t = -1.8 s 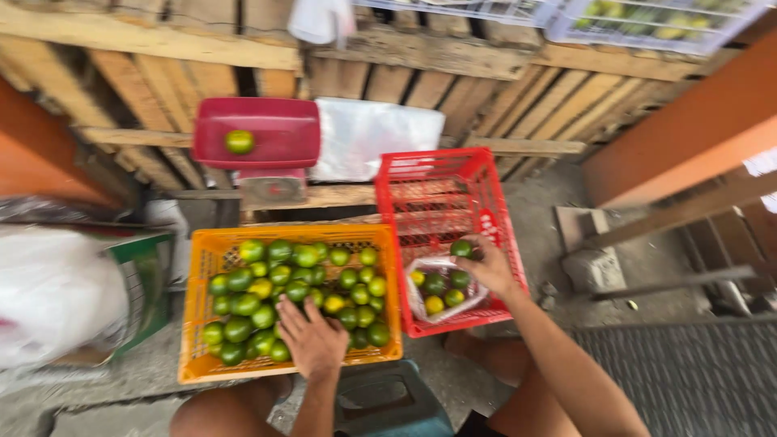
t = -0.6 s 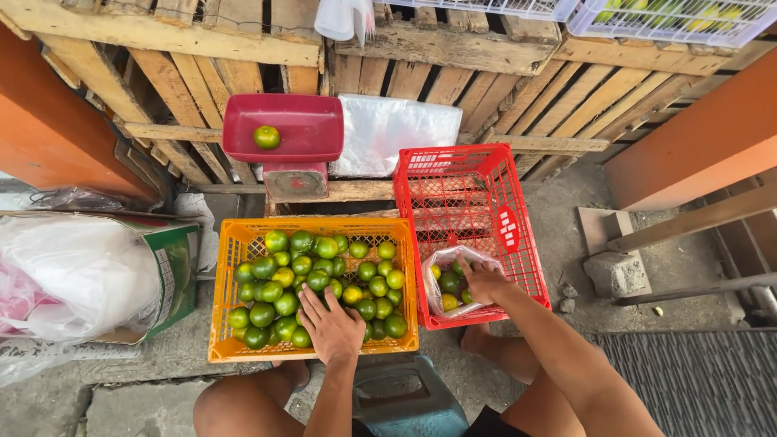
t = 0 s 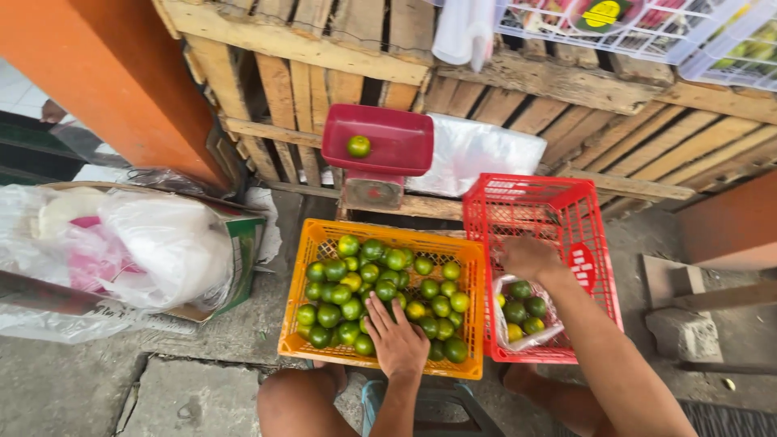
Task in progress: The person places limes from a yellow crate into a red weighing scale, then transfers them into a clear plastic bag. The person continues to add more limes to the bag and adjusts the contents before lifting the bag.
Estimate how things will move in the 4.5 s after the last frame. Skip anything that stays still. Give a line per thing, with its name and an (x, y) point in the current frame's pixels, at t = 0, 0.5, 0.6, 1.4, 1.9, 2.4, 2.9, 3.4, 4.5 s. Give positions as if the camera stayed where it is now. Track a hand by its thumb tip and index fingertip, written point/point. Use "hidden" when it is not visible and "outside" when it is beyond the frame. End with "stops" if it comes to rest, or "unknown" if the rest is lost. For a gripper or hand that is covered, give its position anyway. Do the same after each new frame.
clear plastic bag: (524, 312) (524, 312) (524, 312) (524, 312) (544, 313) (543, 312) (546, 315) (540, 315) (553, 318)
yellow-green lime: (358, 147) (358, 143) (354, 143) (523, 285) (528, 306) stops
right hand: (499, 253)/(509, 258) (354, 151)/(354, 128) (350, 153)/(348, 133) (512, 288)/(514, 288) (548, 315)/(539, 306) (529, 321)/(527, 307) (537, 318)/(530, 312) (524, 327)/(517, 305) (551, 317)/(544, 311)

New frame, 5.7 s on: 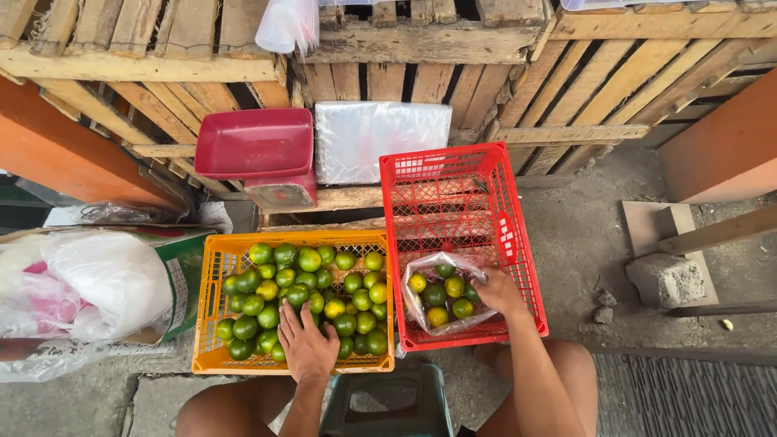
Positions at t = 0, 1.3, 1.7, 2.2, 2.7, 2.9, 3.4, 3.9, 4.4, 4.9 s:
clear plastic bag: (447, 294) (459, 294) (461, 289) (463, 284) (445, 293) (448, 291) (448, 293) (451, 297) stops
left hand: (326, 325)/(307, 303) (438, 318)/(431, 292) (432, 307)/(416, 294) (439, 284)/(429, 282) (401, 284)/(400, 282) (395, 284)/(395, 282) (393, 286)/(392, 280) (417, 307)/(411, 293) (380, 287)/(378, 283) (400, 297)/(396, 287)
right hand: (474, 281)/(476, 270) (498, 275)/(500, 271) (499, 274)/(501, 269) (501, 269)/(504, 267) (483, 292)/(486, 282) (506, 283)/(507, 280) (517, 284)/(511, 273) (501, 283)/(495, 269) (511, 298)/(505, 269) (509, 282)/(511, 273)

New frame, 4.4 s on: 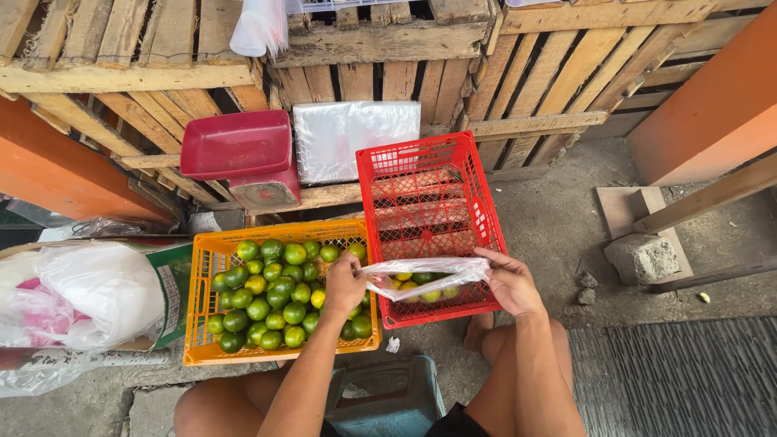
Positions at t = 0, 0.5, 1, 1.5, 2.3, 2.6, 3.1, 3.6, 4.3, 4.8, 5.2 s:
clear plastic bag: (426, 279) (431, 279) (428, 286) (427, 283) (430, 282) (431, 288) (432, 287) (435, 289) stops
left hand: (363, 274)/(361, 271) (380, 280)/(377, 271) (374, 279)/(372, 271) (386, 293)/(383, 279) (367, 281)/(370, 282) (380, 295)/(379, 288) (371, 294)/(362, 294) (376, 290)/(383, 286) (367, 285)/(363, 288) (378, 283)/(384, 283) (378, 282)/(380, 277)
right hand: (485, 274)/(479, 249) (485, 261)/(485, 253) (483, 265)/(483, 251) (472, 277)/(480, 248) (500, 268)/(488, 259) (495, 281)/(488, 260) (495, 274)/(490, 262) (507, 281)/(505, 274) (512, 283)/(503, 266) (504, 278)/(500, 265) (496, 281)/(487, 270)

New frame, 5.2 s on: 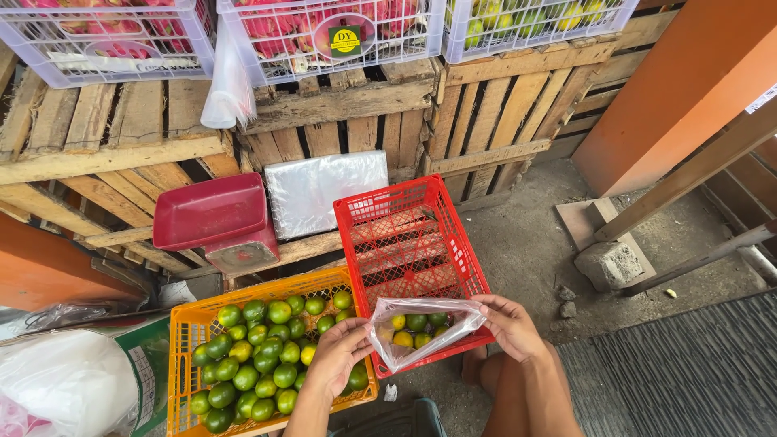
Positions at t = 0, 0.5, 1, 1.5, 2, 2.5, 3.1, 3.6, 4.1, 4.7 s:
left hand: (369, 328)/(370, 322) (380, 346)/(380, 335) (349, 338)/(353, 330) (354, 331)/(354, 329) (357, 332)/(360, 336) (375, 342)/(366, 319) (354, 338)/(352, 335) (367, 334)/(360, 323) (361, 331)/(354, 331) (367, 339)/(366, 345)
right hand: (481, 309)/(471, 299) (468, 320)/(467, 316) (466, 307)/(467, 320) (477, 321)/(472, 301) (481, 316)/(474, 301) (481, 299)/(486, 304) (486, 299)/(486, 300) (485, 302)/(484, 289) (476, 311)/(476, 290) (488, 308)/(479, 293)

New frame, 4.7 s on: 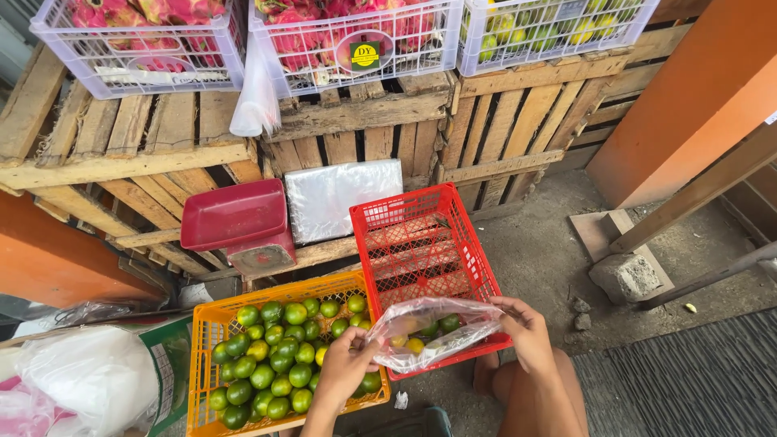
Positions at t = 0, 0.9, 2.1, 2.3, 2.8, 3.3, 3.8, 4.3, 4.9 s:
clear plastic bag: (432, 333) (433, 335) (425, 342) (425, 345) (429, 341) (433, 332) (423, 334) (426, 320) (424, 315)
left hand: (379, 341)/(378, 347) (356, 327)/(355, 316) (358, 329)/(358, 330) (343, 328)/(349, 331) (354, 334)/(356, 330) (360, 333)/(364, 337) (346, 333)/(352, 335) (352, 314)/(354, 310) (359, 315)/(349, 310)
right hand: (498, 314)/(490, 299) (520, 306)/(511, 280) (495, 362)/(483, 335) (493, 355)/(487, 339) (508, 308)/(506, 296) (516, 309)/(514, 297) (490, 313)/(485, 299) (508, 291)/(498, 282) (478, 287)/(486, 294)

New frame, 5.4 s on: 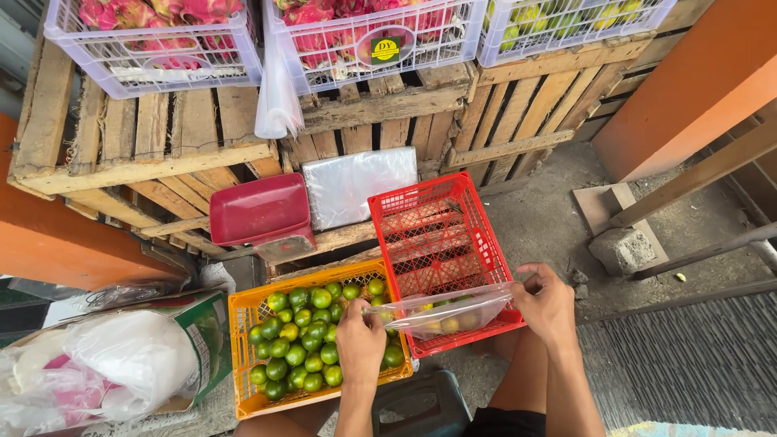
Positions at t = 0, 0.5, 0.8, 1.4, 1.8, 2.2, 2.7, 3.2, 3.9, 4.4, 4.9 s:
clear plastic bag: (449, 312) (448, 308) (448, 309) (454, 303) (451, 311) (451, 302) (448, 308) (456, 293) (448, 286) (442, 234) (412, 166)
left hand: (369, 317)/(369, 309) (376, 313)/(376, 316) (370, 311)/(371, 315) (388, 315)/(383, 323) (377, 316)/(379, 317) (374, 313)/(380, 293) (372, 304)/(377, 303) (386, 286)/(392, 286) (419, 308)/(398, 276) (396, 218)/(401, 222) (371, 157)/(350, 141)
right hand: (518, 286)/(517, 275) (516, 298)/(512, 284) (527, 288)/(522, 284) (524, 291)/(523, 284) (536, 288)/(522, 282) (539, 290)/(520, 274) (526, 283)/(523, 281) (545, 266)/(540, 261) (470, 292)/(469, 275) (491, 221)/(489, 224) (446, 131)/(448, 130)

